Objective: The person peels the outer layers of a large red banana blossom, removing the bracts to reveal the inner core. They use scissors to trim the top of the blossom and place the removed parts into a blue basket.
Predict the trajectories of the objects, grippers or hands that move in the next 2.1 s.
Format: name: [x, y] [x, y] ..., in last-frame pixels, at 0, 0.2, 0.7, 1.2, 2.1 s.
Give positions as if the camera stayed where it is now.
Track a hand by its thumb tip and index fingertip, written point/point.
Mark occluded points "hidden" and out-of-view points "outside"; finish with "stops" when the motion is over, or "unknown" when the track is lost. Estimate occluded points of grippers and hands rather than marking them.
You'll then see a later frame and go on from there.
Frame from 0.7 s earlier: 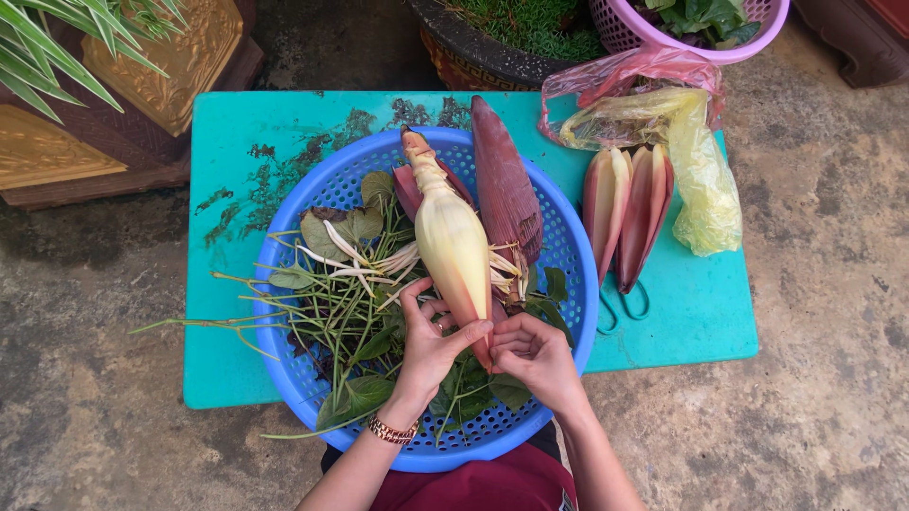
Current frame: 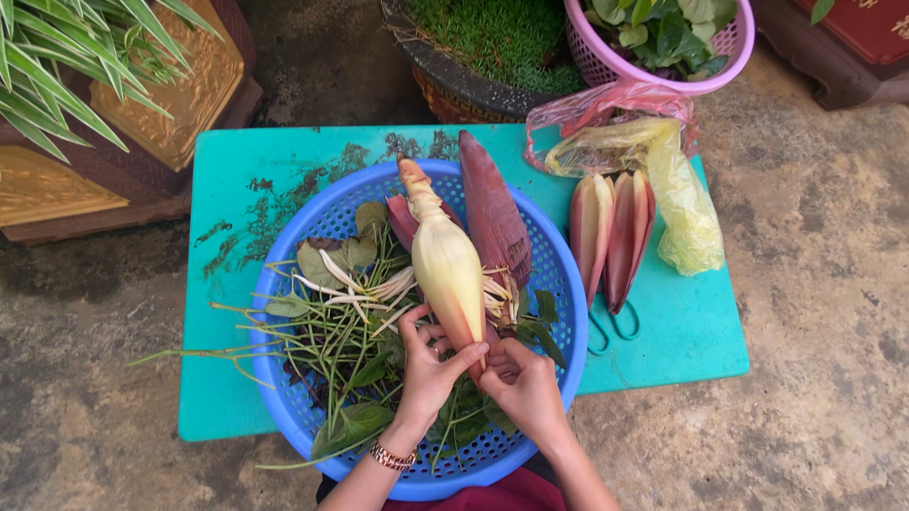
pale yellow banana blossom: [446, 270] [436, 276] [432, 284] [427, 287] [431, 309]
left hand: [481, 349]/[434, 306] [475, 351]/[431, 313] [477, 356]/[437, 318] [469, 353]/[436, 314] [440, 341]/[452, 331]
right hand: [486, 369]/[484, 357] [486, 364]/[487, 330] [487, 359]/[486, 307] [495, 340]/[475, 304] [498, 341]/[480, 314]

